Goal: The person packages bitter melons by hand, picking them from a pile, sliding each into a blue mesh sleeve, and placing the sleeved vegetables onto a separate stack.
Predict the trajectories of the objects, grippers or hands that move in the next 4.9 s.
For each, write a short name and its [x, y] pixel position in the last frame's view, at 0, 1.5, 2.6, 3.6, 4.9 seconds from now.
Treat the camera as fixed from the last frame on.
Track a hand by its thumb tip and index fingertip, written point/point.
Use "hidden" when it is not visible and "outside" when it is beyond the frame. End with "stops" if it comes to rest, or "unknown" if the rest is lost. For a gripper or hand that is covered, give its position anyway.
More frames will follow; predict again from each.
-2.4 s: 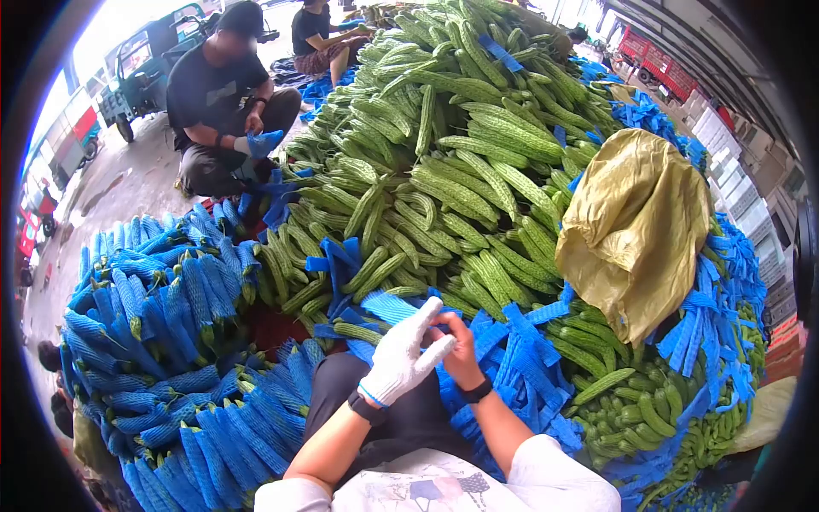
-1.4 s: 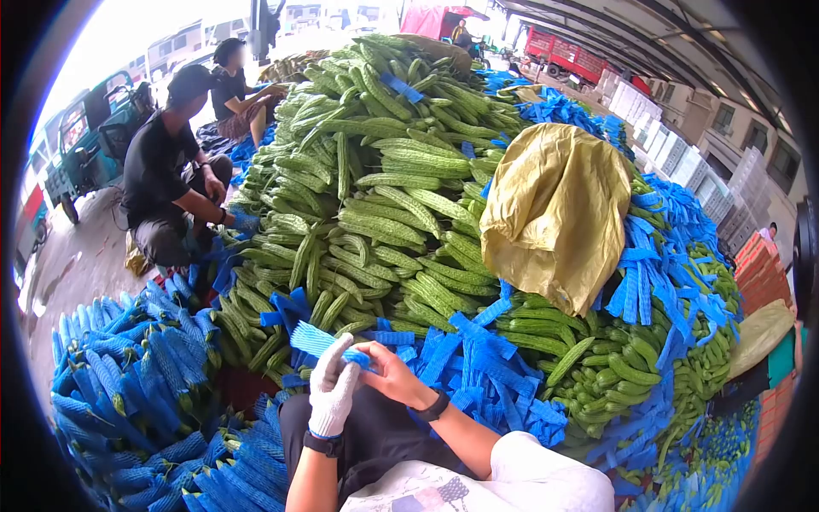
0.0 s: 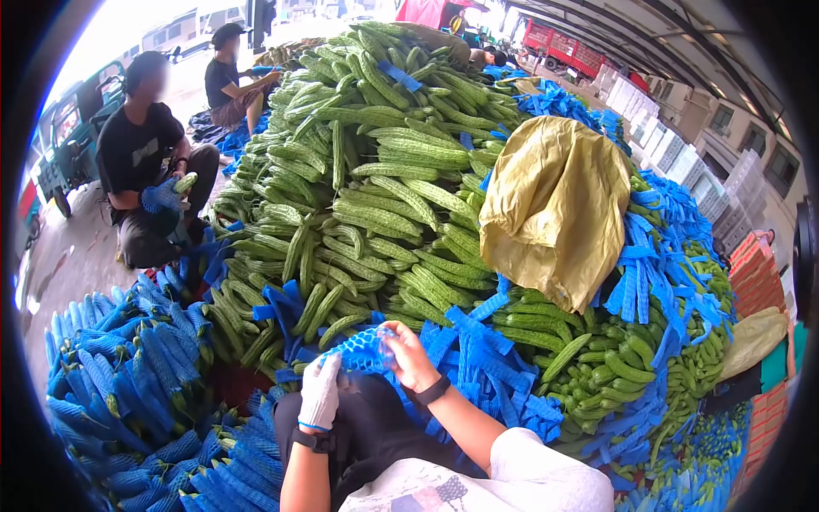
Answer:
blue mesh sleeve: [361, 351] [247, 363] [238, 373] [361, 437] [353, 399]
green bitter melon: [340, 329] [340, 329] [331, 323] [406, 339] [381, 360]
left hand: [342, 357]/[346, 350] [240, 350]/[243, 330] [218, 345]/[224, 335] [395, 403]/[375, 369] [363, 420]/[371, 398]
right hand: [379, 335]/[380, 332] [288, 419]/[273, 412] [353, 327]/[349, 318] [378, 386]/[377, 362] [373, 354]/[384, 327]

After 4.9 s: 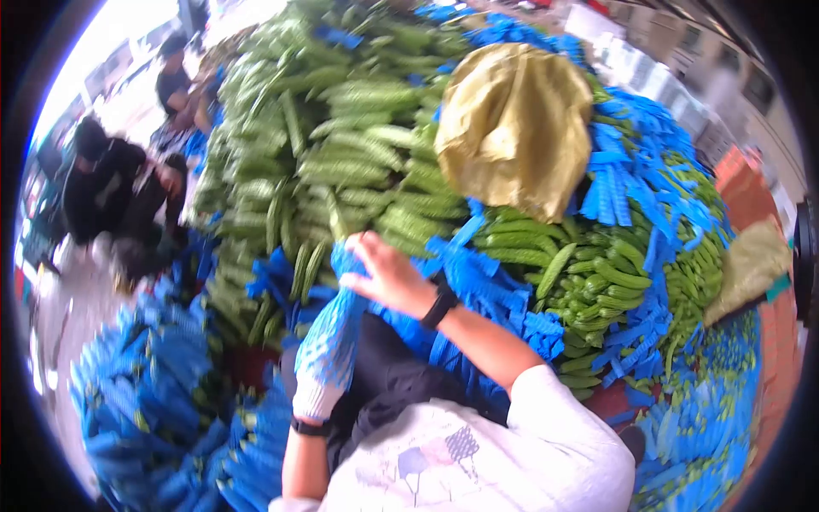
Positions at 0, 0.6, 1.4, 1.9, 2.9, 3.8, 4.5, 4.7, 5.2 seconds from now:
blue mesh sleeve: [333, 326] [309, 331] [286, 406] [267, 425] outside hidden hidden hidden hidden
green bitter melon: [342, 275] [307, 319] [287, 403] [263, 427] outside hidden hidden hidden hidden
blue mesh sleeve: hidden hidden hidden hidden hidden [376, 309] [337, 268] [279, 280] [292, 306]
left hand: [348, 347]/[350, 322] [317, 366]/[315, 345] [291, 436]/[285, 418] [250, 446]/[254, 432] outside [287, 460]/[292, 462] [324, 303]/[308, 283] [344, 298]/[316, 270] [294, 315]/[282, 292]
right hand: [343, 280]/[347, 251] [324, 249]/[324, 234] [272, 343]/[263, 332] [287, 388]/[249, 387] [279, 397]/[268, 397] [392, 305]/[383, 289] [355, 270]/[359, 263] [337, 265]/[321, 275] [301, 319]/[295, 309]

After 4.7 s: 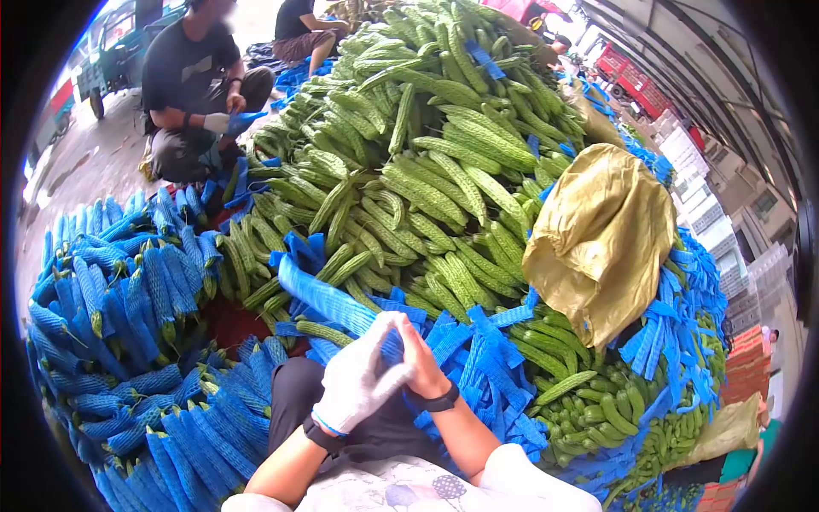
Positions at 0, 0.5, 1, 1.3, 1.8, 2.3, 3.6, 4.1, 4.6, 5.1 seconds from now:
blue mesh sleeve: [333, 303] [336, 342] [331, 329] [322, 332] [346, 346] [330, 327] [328, 324] [345, 366] [326, 399] [316, 405]
green bitter melon: [466, 282] [466, 282] [466, 282] [466, 282] [466, 282] [466, 282] [460, 280] [505, 272] [392, 327] [357, 349]
left hand: [404, 367]/[386, 320] [339, 360]/[332, 321] [353, 365]/[345, 326] [346, 362]/[346, 329] [368, 397]/[368, 386] [328, 363]/[331, 353] [340, 288]/[332, 275] [383, 347]/[371, 307] [376, 387]/[366, 349] [347, 376]/[341, 348]
right hand: [404, 320]/[377, 315] [343, 364]/[337, 345] [375, 335]/[368, 343] [350, 361]/[350, 346] [346, 341]/[351, 341] [296, 396]/[292, 382] [457, 297]/[472, 291] [504, 281]/[488, 282] [373, 322]/[362, 313] [335, 367]/[345, 357]

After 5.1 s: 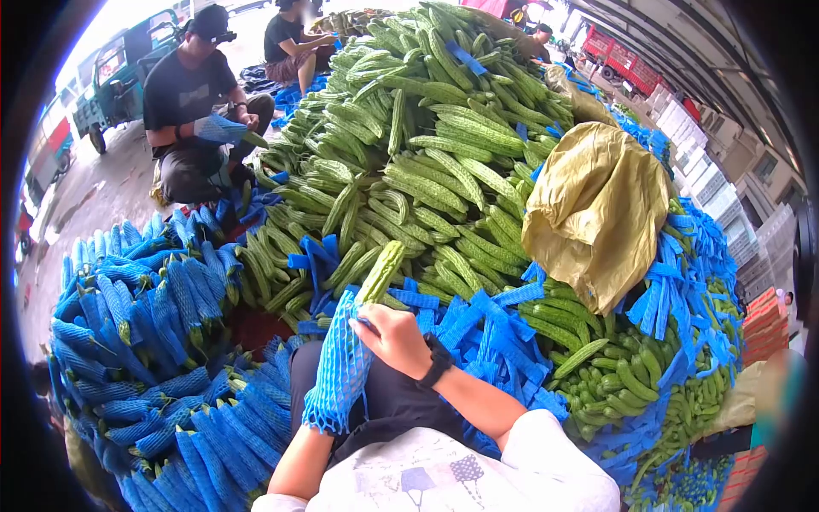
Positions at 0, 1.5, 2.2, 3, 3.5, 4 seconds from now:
blue mesh sleeve: [339, 365] [352, 331] [332, 324] [212, 401] outside outside
green bitter melon: [370, 292] [353, 324] [325, 331] [195, 415] outside [301, 511]
left hand: [365, 337]/[359, 312] [337, 377]/[347, 356] [313, 383]/[306, 356] [209, 409]/[215, 393] outside outside
right hand: [354, 325]/[363, 315] [356, 289]/[371, 267] [368, 251]/[370, 233] [264, 423]/[235, 390] [324, 346]/[317, 341] [366, 319]/[365, 317]

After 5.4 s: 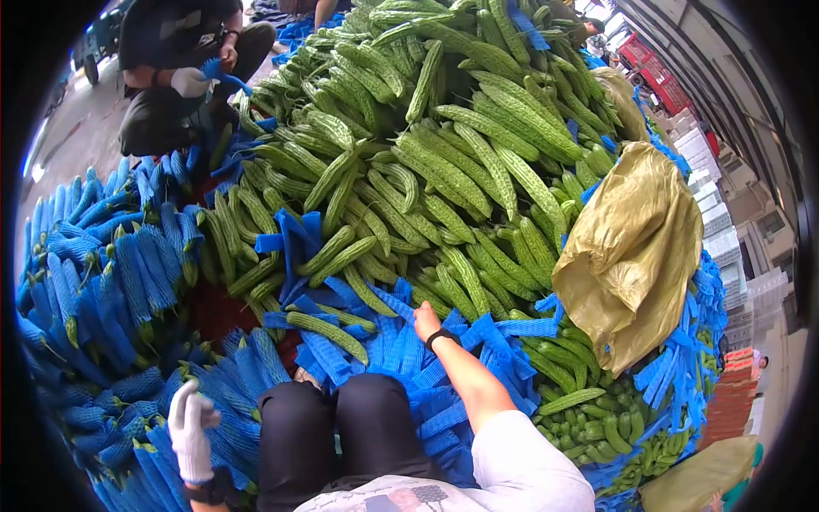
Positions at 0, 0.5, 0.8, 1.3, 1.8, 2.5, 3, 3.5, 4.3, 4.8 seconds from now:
blue mesh sleeve: [398, 306] [413, 339] [407, 360] [392, 405] [372, 465] [397, 435] [341, 387] [252, 387] [255, 371] [344, 416]
green bitter melon: [466, 280] [466, 280] [466, 280] [466, 280] [466, 280] [466, 280] [466, 280] [466, 280] [465, 272] [471, 299]
left hand: [191, 398]/[194, 386] [337, 464]/[321, 416] unknown
right hand: [416, 318]/[414, 317] [443, 356]/[441, 355] [442, 398]/[436, 396] [405, 435]/[400, 426] [362, 467]/[362, 435] [360, 429]/[363, 424] [306, 481]/[296, 468] [298, 473]/[286, 468] [467, 295]/[482, 285] [473, 308]/[466, 313]

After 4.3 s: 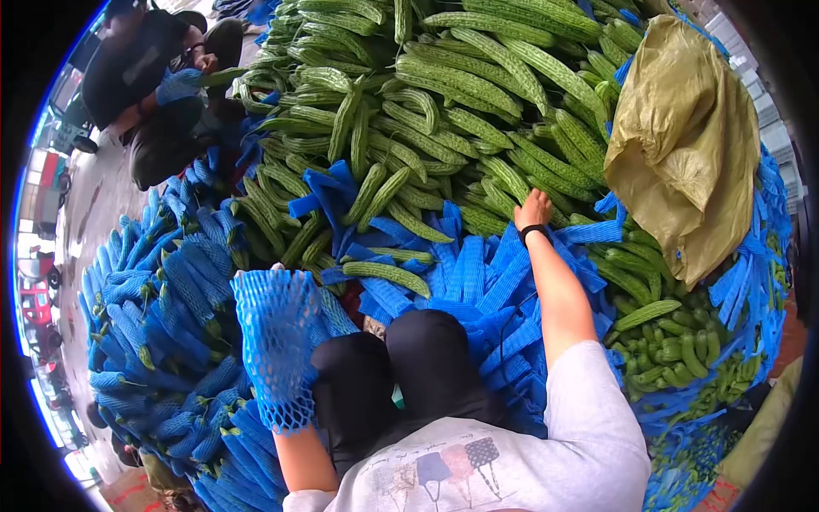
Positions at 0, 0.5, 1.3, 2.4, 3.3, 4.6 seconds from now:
blue mesh sleeve: [279, 343] [360, 376] [337, 472] [354, 424] [320, 391] outside
green bitter melon: [511, 182] [523, 215] [309, 458] [343, 475] [288, 429] outside
left hand: [244, 308]/[259, 272] [386, 340]/[354, 285] [371, 441]/[366, 435] [347, 466]/[356, 459] [253, 487]/[245, 441] outside
right hand: [518, 206]/[531, 193] [520, 221]/[514, 228] [363, 432]/[366, 384] [349, 371]/[378, 344] [369, 393]/[322, 389] [376, 348]/[372, 340]

